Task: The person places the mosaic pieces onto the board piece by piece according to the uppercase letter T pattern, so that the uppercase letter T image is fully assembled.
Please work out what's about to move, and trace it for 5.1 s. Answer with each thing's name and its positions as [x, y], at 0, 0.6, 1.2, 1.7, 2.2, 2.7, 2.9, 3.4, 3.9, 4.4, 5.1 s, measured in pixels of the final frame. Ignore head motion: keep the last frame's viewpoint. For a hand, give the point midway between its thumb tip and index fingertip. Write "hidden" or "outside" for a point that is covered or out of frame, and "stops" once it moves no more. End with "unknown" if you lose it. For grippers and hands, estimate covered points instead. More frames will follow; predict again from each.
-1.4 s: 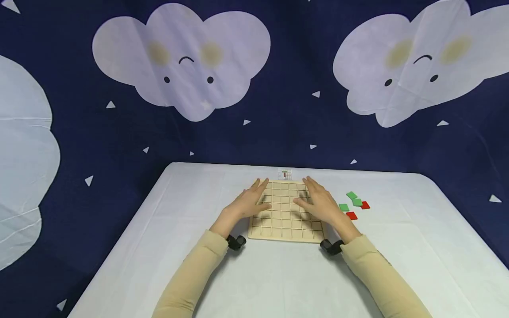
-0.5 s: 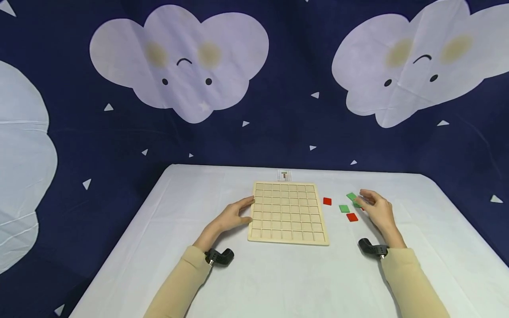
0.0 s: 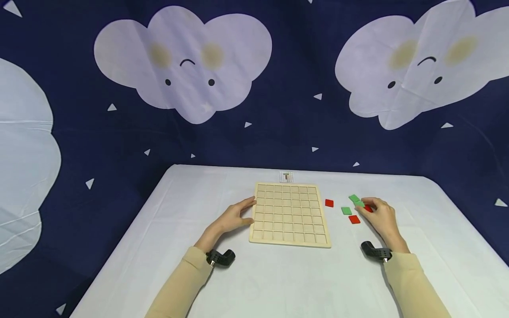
green square tile: [360, 204] [358, 204] [358, 203] [358, 202] [357, 191] [330, 180] [316, 179] [284, 182] [278, 189] [277, 193] [278, 195]
right hand: [362, 203] [361, 204] [363, 203] [363, 202] [361, 191] [334, 180] [320, 179] [288, 182] [280, 189] [280, 192] [281, 187]

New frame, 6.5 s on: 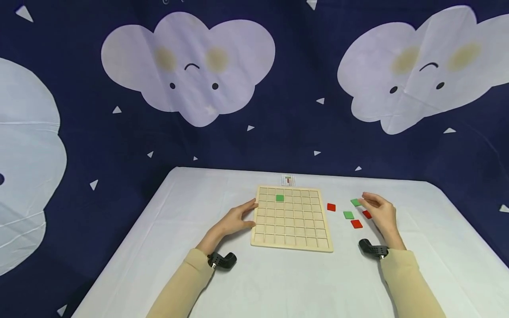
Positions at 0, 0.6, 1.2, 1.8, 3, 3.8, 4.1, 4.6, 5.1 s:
green square tile: [355, 202] [356, 203] [357, 194] [322, 185] [288, 196] stops
right hand: [362, 197] [359, 202] [360, 192] [324, 183] [289, 195] [290, 193] [301, 182] [343, 190] [349, 209]

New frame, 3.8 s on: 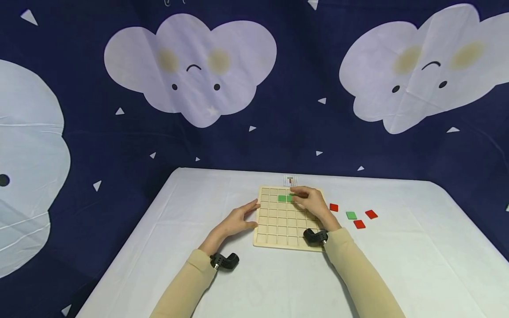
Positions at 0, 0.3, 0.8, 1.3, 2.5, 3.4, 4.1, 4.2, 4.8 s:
green square tile: [351, 216] [351, 216] [351, 216] [351, 216] [353, 207] [311, 187] [298, 198] stops
right hand: [292, 193] [303, 182] [346, 190] [352, 209] [354, 206] [313, 185] [300, 195] stops

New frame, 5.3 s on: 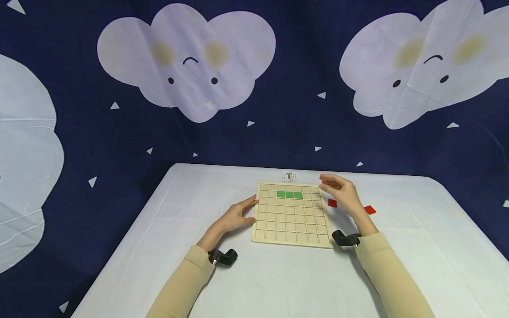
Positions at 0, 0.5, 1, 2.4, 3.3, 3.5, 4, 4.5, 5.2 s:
red square tile: [332, 203] [332, 203] [333, 203] [293, 191] [290, 201] stops
right hand: [322, 181] [339, 194] [337, 203] [296, 191] [293, 201] [292, 201] [304, 185] [363, 182] [371, 207]

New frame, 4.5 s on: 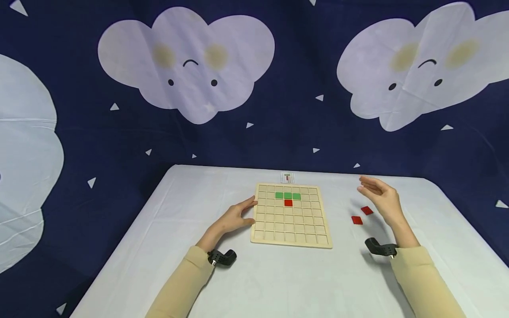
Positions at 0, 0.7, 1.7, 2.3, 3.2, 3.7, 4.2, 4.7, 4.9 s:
red square tile: [367, 210] [366, 209] [325, 189] [291, 197] [288, 209] stops
right hand: [361, 183] [368, 207] [326, 189] [292, 195] [288, 209] [287, 209] [302, 192] [354, 202] [360, 205]

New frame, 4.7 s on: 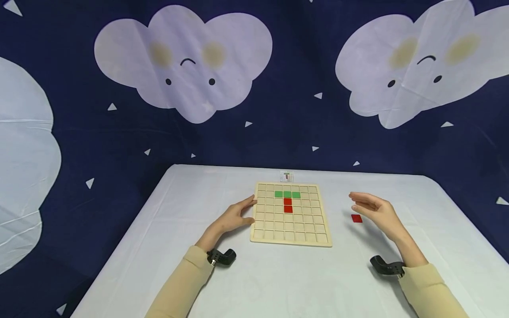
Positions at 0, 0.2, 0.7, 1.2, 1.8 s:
red square tile: [356, 218] [356, 218] [356, 218] [357, 218] [335, 198]
right hand: [354, 200] [360, 203] [360, 214] [358, 217] [336, 197]

